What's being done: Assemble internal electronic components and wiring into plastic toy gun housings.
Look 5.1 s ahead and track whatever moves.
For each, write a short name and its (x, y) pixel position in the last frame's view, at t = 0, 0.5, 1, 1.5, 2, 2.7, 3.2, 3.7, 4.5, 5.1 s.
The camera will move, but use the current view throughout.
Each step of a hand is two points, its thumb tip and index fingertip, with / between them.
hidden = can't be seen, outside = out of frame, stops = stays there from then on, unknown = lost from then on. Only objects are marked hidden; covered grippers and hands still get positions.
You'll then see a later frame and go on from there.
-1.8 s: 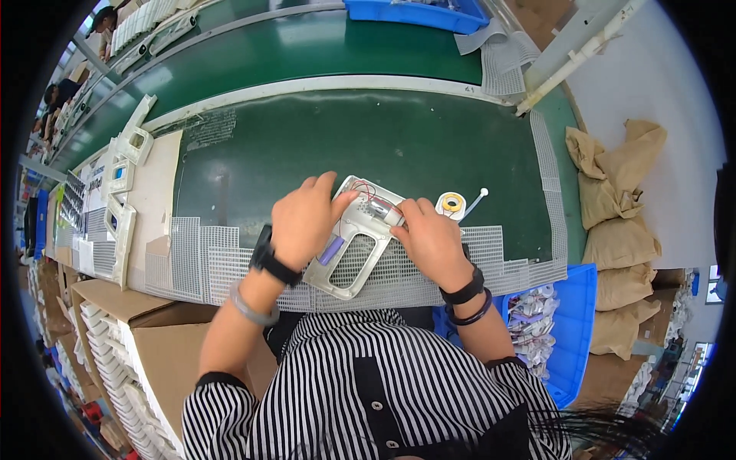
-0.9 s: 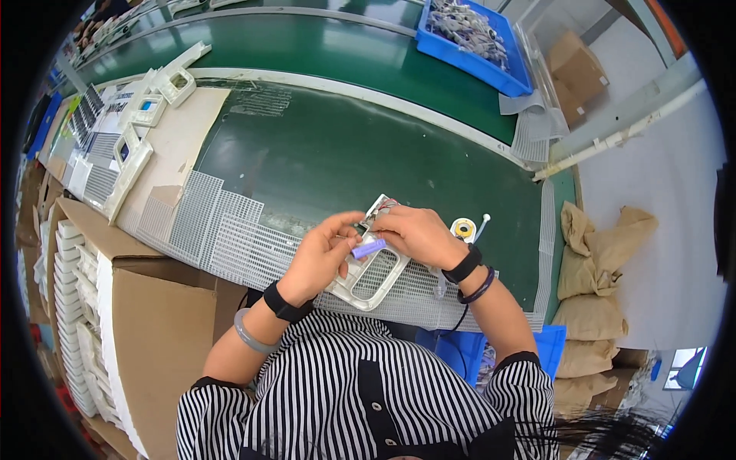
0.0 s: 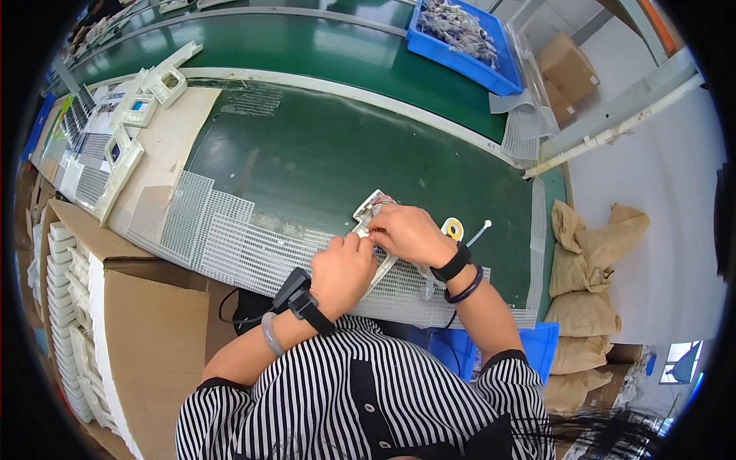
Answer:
white plastic toy gun housing: (377, 244) (377, 244) (377, 244) (377, 244) (376, 243) (403, 241) (402, 244) (392, 238) stops
wired pump motor assembly with purple battery, yellow disc and tube: (377, 214) (383, 211) (380, 211) (381, 211) (381, 210) (400, 229) (401, 232) (405, 238) (438, 247) (408, 231)
left hand: (370, 259)/(362, 248) (352, 255)/(356, 237) (341, 265)/(355, 237) (338, 261)/(357, 231) (336, 263)/(358, 237) (372, 229)/(398, 201) (372, 232)/(394, 209) (396, 222)/(412, 205) (449, 252)/(468, 248) (414, 315)/(441, 315)
right hand: (374, 236)/(372, 228) (372, 233)/(370, 229) (373, 236)/(370, 231) (381, 240)/(369, 230) (375, 242)/(369, 232) (424, 270)/(440, 241) (433, 269)/(451, 244) (416, 295)/(437, 285) (443, 287)/(448, 275) (412, 327)/(419, 290)

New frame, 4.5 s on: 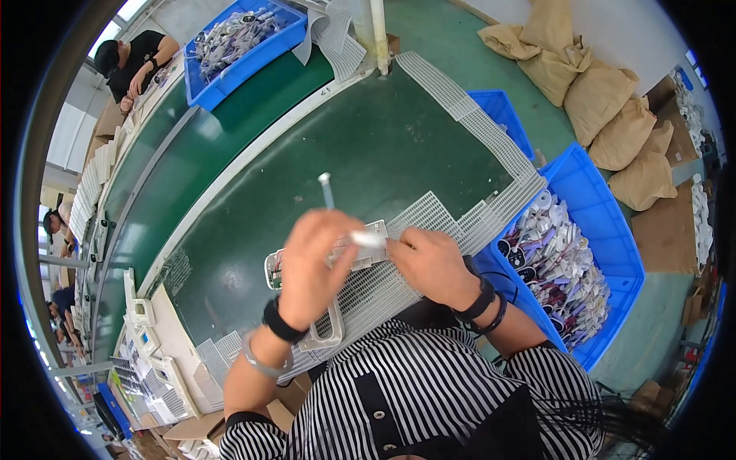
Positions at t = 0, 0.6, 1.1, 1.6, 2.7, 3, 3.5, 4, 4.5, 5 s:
wired pump motor assembly with purple battery, yellow disc and tube: (345, 244) (309, 261) (303, 262) (302, 263) (299, 265) (302, 265) (311, 261) stops
left hand: (350, 244)/(356, 227) (380, 316)/(398, 298) (371, 262)/(375, 245) (370, 253)/(371, 240) (366, 249)/(369, 235) (369, 241)/(371, 227) (376, 238)/(373, 229) (375, 237)/(371, 231) stops
right hand: (393, 260)/(385, 248) (389, 325)/(378, 282) (402, 296)/(400, 258) (398, 286)/(395, 267) (393, 265)/(390, 240) (390, 262)/(390, 226) (398, 253)/(391, 211) (398, 251)/(387, 211) (399, 258)/(393, 216) (399, 259)/(392, 219)

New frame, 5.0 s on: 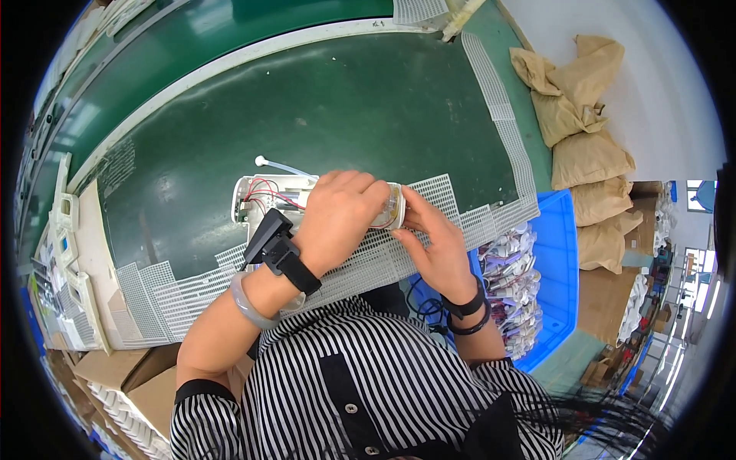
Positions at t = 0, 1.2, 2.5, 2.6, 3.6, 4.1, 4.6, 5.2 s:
white plastic toy gun housing: (296, 215) (310, 217) (306, 221) (307, 218) (309, 205) (298, 210) (295, 218) (295, 218)
wired pump motor assembly with purple battery, yellow disc and tube: (291, 200) (309, 201) (324, 200) (326, 198) (309, 201) (296, 205) (299, 199) (299, 199)
left hand: (378, 205)/(378, 197) (291, 229)/(302, 199) (317, 192)/(343, 163) (319, 200)/(346, 171) (347, 240)/(342, 221) (344, 235)/(341, 214) (293, 233)/(270, 182) (300, 231)/(273, 182)
right hand: (395, 233)/(406, 188) (379, 234)/(383, 216) (363, 233)/(363, 222) (362, 232)/(362, 222) (375, 231)/(361, 215) (361, 241)/(353, 207) (348, 242)/(346, 201) (350, 240)/(345, 203)

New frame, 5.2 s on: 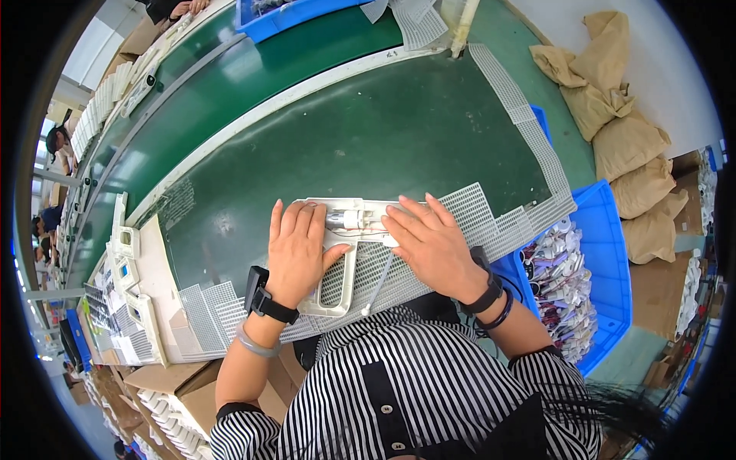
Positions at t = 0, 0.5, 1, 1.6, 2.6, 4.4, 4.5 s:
white plastic toy gun housing: (343, 236) (343, 236) (343, 236) (361, 220) (196, 71) hidden hidden
wired pump motor assembly with purple battery, yellow disc and tube: (344, 219) (344, 219) (344, 219) (350, 214) (183, 76) hidden hidden
white plastic toy gun housing: (122, 232) (122, 232) (122, 232) (122, 232) (122, 232) (167, 200) (176, 196)
left hand: (350, 248)/(321, 207) (350, 243)/(325, 198) (306, 277)/(282, 248) (298, 312)/(286, 299) (254, 321)/(262, 316) (191, 222)/(184, 218) (197, 229)/(189, 224)
right hand: (395, 252)/(387, 220) (395, 250)/(388, 218) (408, 247)/(400, 207) (341, 190)/(354, 193) (211, 62)/(211, 62) (611, 313)/(608, 268) (624, 304)/(624, 274)

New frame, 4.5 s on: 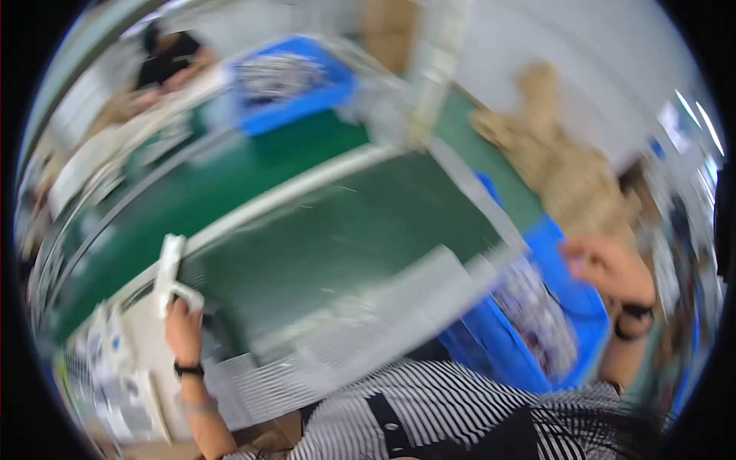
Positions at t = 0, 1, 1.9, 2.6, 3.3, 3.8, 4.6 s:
white plastic toy gun housing: (173, 279) (347, 285) (359, 299) stops
wired pump motor assembly with purple battery, yellow disc and tube: hidden hidden (611, 240) (449, 228) (390, 247) (374, 264) (355, 278)
left hand: (194, 312)/(187, 307) (324, 358)/(321, 343) (403, 319)/(410, 292) (363, 242)/(352, 229) (384, 233)/(393, 194) (347, 221)/(353, 217) (361, 230)/(359, 192)
right hand: (571, 276)/(564, 259) (507, 322)/(509, 319) (690, 142)/(676, 130) (634, 104)/(610, 77) (413, 274)/(398, 239) (392, 254)/(382, 244) (343, 281)/(324, 273)

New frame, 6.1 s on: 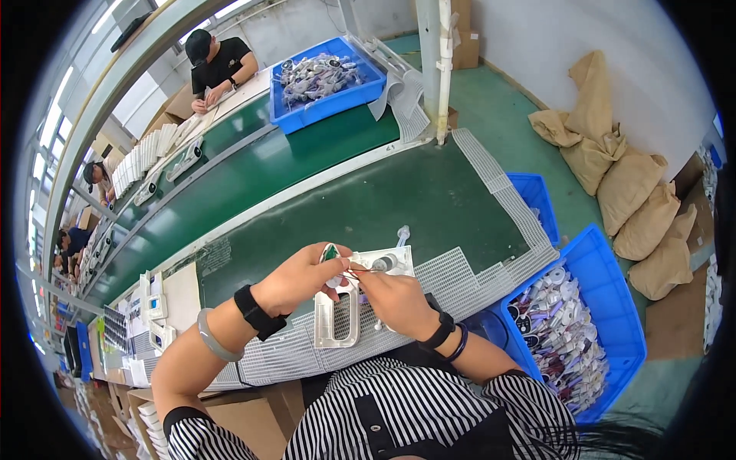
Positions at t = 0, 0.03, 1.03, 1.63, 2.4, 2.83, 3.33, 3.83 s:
wired pump motor assembly with purple battery, yellow disc and tube: (368, 268) (368, 268) (358, 264) (380, 260) (428, 258) (356, 264) (339, 269) (348, 279)
left hand: (347, 254)/(352, 252) (348, 255)/(352, 253) (337, 242)/(343, 248) (329, 221)/(337, 210) (366, 264)/(372, 258) (311, 263)/(317, 255) (300, 271)/(300, 262) (303, 292)/(298, 284)
right hand: (364, 289)/(356, 273) (365, 289)/(358, 273) (361, 275)/(358, 247) (370, 272)/(363, 259) (423, 274)/(425, 248) (359, 277)/(359, 256) (348, 280)/(347, 261) (360, 287)/(357, 271)

